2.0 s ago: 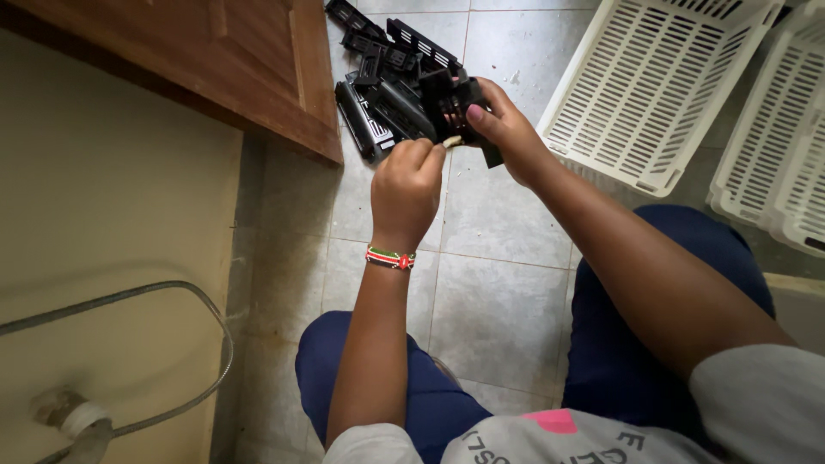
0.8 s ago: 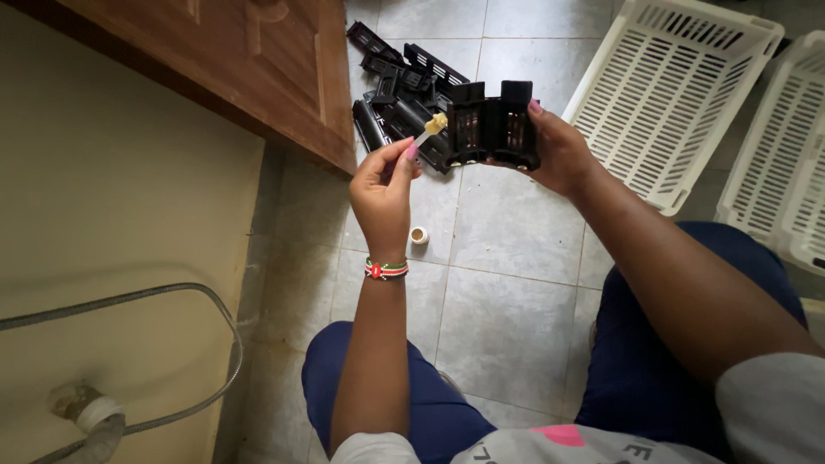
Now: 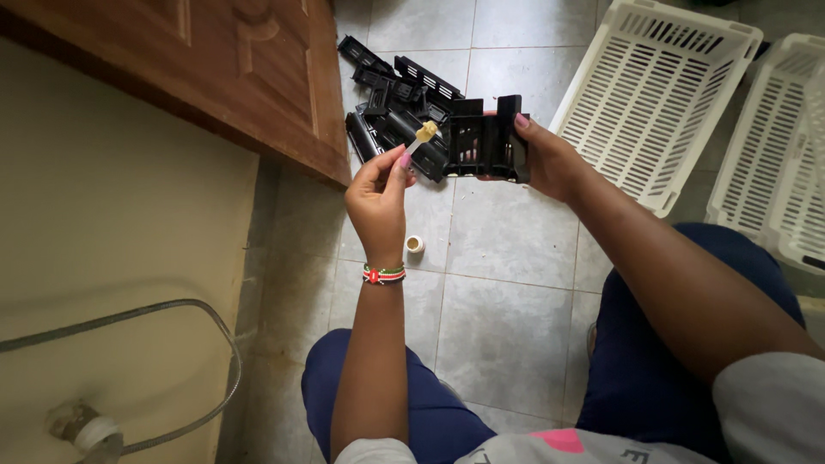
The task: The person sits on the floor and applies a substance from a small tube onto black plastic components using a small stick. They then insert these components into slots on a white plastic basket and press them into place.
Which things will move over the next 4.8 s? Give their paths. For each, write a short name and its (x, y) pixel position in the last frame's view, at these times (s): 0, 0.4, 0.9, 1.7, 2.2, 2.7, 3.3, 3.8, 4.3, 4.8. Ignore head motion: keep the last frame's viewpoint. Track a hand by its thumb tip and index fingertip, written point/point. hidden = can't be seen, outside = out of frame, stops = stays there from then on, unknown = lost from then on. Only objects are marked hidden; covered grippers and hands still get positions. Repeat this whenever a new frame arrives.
black plastic corner piece: (487, 142) (485, 151) (473, 194) (461, 147) (490, 126) (491, 125) (487, 130) (489, 132) (482, 120) (469, 157)
small applicator stick: (418, 140) (424, 142) (407, 143) (432, 144) (471, 160) (473, 163) (484, 171) (471, 164) (433, 141) (441, 153)
left hand: (403, 158)/(403, 146) (408, 158)/(410, 153) (399, 160)/(404, 156) (424, 162)/(423, 156) (453, 167)/(452, 160) (453, 170)/(453, 164) (465, 177)/(465, 173) (445, 171)/(447, 165) (415, 154)/(417, 149) (423, 161)/(427, 156)
right hand: (516, 114)/(482, 115) (512, 124)/(483, 125) (506, 130)/(457, 180) (502, 123)/(443, 151) (535, 100)/(476, 104) (537, 98)/(474, 106) (526, 103)/(476, 113) (537, 104)/(473, 105) (515, 98)/(469, 112) (514, 103)/(455, 144)

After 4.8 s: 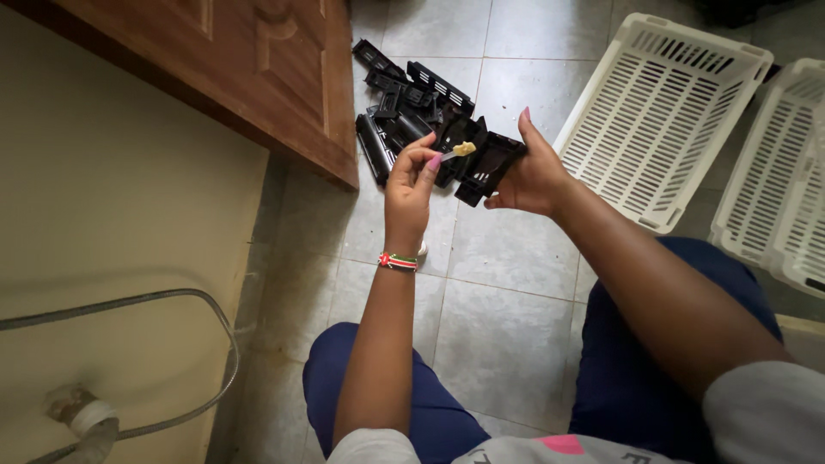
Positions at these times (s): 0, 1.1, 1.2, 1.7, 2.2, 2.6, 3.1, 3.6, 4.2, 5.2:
black plastic corner piece: (481, 160) (513, 126) (514, 124) (524, 107) (513, 126) (501, 129) (488, 143) (487, 170) (469, 201) (548, 214)
small applicator stick: (454, 153) (486, 163) (491, 164) (523, 174) (502, 164) (502, 171) (494, 179) (451, 171) (427, 250) hidden
left hand: (435, 160)/(440, 156) (465, 172)/(470, 172) (470, 174)/(476, 173) (497, 179)/(503, 177) (480, 169)/(479, 163) (479, 177)/(480, 172) (474, 179)/(476, 179) (428, 183)/(433, 179) (422, 256)/(422, 256) (561, 179)/(558, 178)
right hand: (529, 110)/(467, 146) (546, 111)/(503, 111) (555, 102)/(498, 107) (591, 97)/(499, 101) (572, 105)/(482, 105) (552, 104)/(473, 116) (524, 117)/(471, 132) (505, 139)/(474, 157) (478, 173)/(470, 184) (591, 160)/(538, 207)

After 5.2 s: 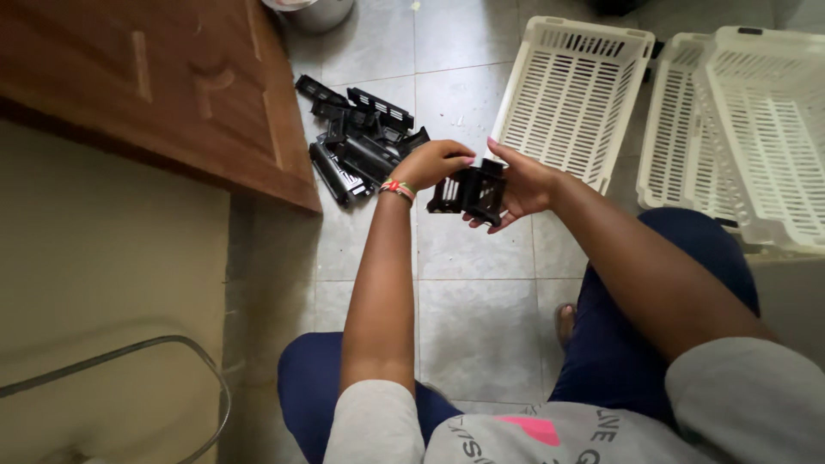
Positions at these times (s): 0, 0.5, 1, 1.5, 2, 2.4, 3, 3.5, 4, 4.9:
black plastic corner piece: (469, 193) (471, 157) (468, 147) (446, 151) (446, 168) (442, 168) (411, 110) (345, 61) (340, 34) (343, 30)
white slotted plastic basket: (572, 108) (572, 108) (572, 108) (572, 108) (572, 108) (556, 102) (547, 51) (421, 57) (393, 81) (396, 89)
left hand: (473, 160)/(473, 160) (448, 147)/(453, 152) (450, 160)/(452, 145) (423, 163)/(437, 150) (421, 168)/(440, 158) (429, 175)/(437, 164) (442, 121)/(391, 95) (389, 81)/(293, 18) (384, 68)/outside (390, 71)/(339, 4)
right hand: (492, 138)/(461, 189) (470, 113)/(477, 132) (462, 121)/(463, 137) (449, 131)/(452, 144) (483, 129)/(489, 134) (498, 174)/(506, 157) (513, 21)/(515, 24) outside outside outside

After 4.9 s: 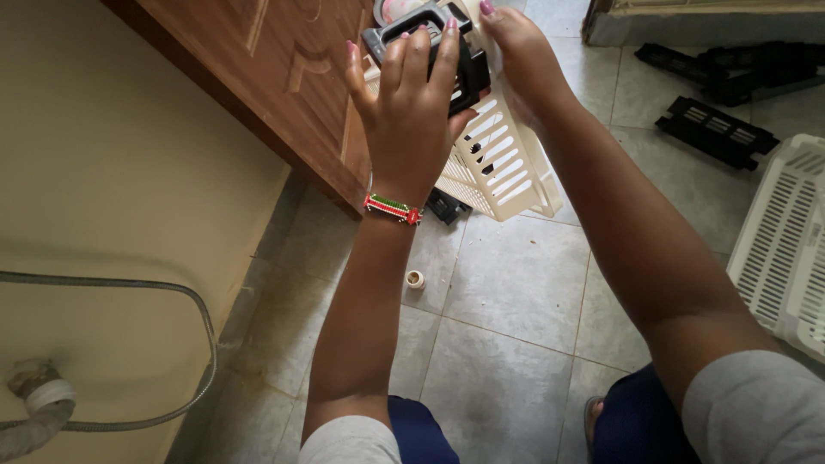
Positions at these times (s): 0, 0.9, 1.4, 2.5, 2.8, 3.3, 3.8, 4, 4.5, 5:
black plastic corner piece: (445, 58) (456, 57) (421, 63) (406, 56) (430, 88) (449, 107) (431, 107) (421, 98) (454, 80) (466, 90)
white slotted plastic basket: (477, 129) (481, 127) (484, 95) (520, 181) (520, 181) (523, 181) (538, 162) (553, 149) (524, 137) (495, 163)
left hand: (476, 112)/(452, 30) (475, 97)/(443, 17) (453, 106)/(390, 22) (441, 87)/(379, 20) (456, 115)/(410, 57) (467, 133)/(433, 85) (445, 146)/(408, 85) (440, 135)/(399, 74) (482, 132)/(431, 32) (479, 143)/(452, 35)
right hand: (491, 4)/(473, 21) (547, 7)/(513, 31) outside/(544, 14) (581, 55)/(561, 63) (614, 41)/(580, 65) (462, 237)/(473, 229) (461, 221)/(473, 221) (470, 151)/(488, 155) (545, 44)/(526, 48) (519, 31)/(488, 46)

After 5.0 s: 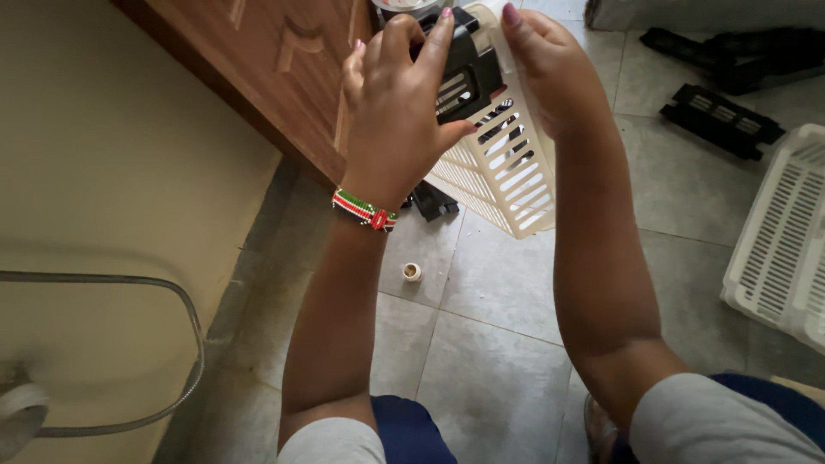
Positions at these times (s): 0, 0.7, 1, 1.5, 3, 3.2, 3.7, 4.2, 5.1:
black plastic corner piece: (460, 71) (460, 77) (456, 77) (456, 79) (449, 109) (473, 98) (467, 126) (459, 157) (474, 170)
white slotted plastic basket: (487, 139) (485, 151) (483, 153) (483, 154) (457, 168) (465, 171) (459, 200) (470, 189) (448, 75)
left hand: (473, 127)/(445, 11) (476, 120)/(437, 22) (479, 116)/(426, 22) (486, 113)/(426, 31) (367, 47)/(384, 40) (329, 35)/(351, 25) (401, 59)/(404, 40) (408, 102)/(410, 66) (432, 137)/(427, 87)
right hand: (516, 10)/(484, 26) (499, 16)/(470, 33) (494, 21)/(470, 36) (492, 24)/(466, 37) (472, 46)/(453, 66) (501, 33)/(485, 38) (490, 63)/(471, 76) (469, 97)/(446, 111) (484, 92)/(465, 103)

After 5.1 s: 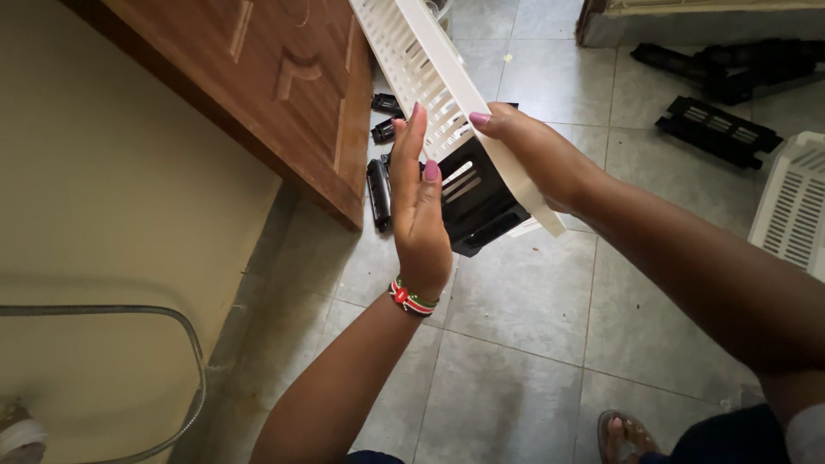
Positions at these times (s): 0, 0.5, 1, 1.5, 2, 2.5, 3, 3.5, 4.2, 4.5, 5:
black plastic corner piece: (474, 196) (494, 230) (486, 206) (493, 211) (473, 191) (464, 197) (504, 221) (518, 264) hidden hidden hidden
white slotted plastic basket: (445, 110) (432, 96) (428, 101) (417, 101) (460, 177) (451, 124) (513, 171) (564, 195) (421, 285) (406, 366) (416, 378)
left hand: (430, 167)/(423, 116) (459, 198)/(441, 152) (444, 186)/(417, 140) (465, 184)/(431, 135) (418, 128)/(414, 92) (402, 130)/(435, 120) (456, 167)/(473, 166) (484, 198)/(504, 209) (446, 349)/(412, 342) (419, 435)/outside (491, 346)/(481, 352)
right hand: (482, 117)/(463, 125) (462, 179)/(464, 147) (478, 151)/(457, 135) (493, 149)/(458, 144) (495, 137)/(460, 149) (488, 148)/(465, 139) (504, 188)/(496, 174) (516, 244)/(539, 229) (517, 378)/(511, 363) (525, 433)/(515, 427) (516, 382)/(507, 378)

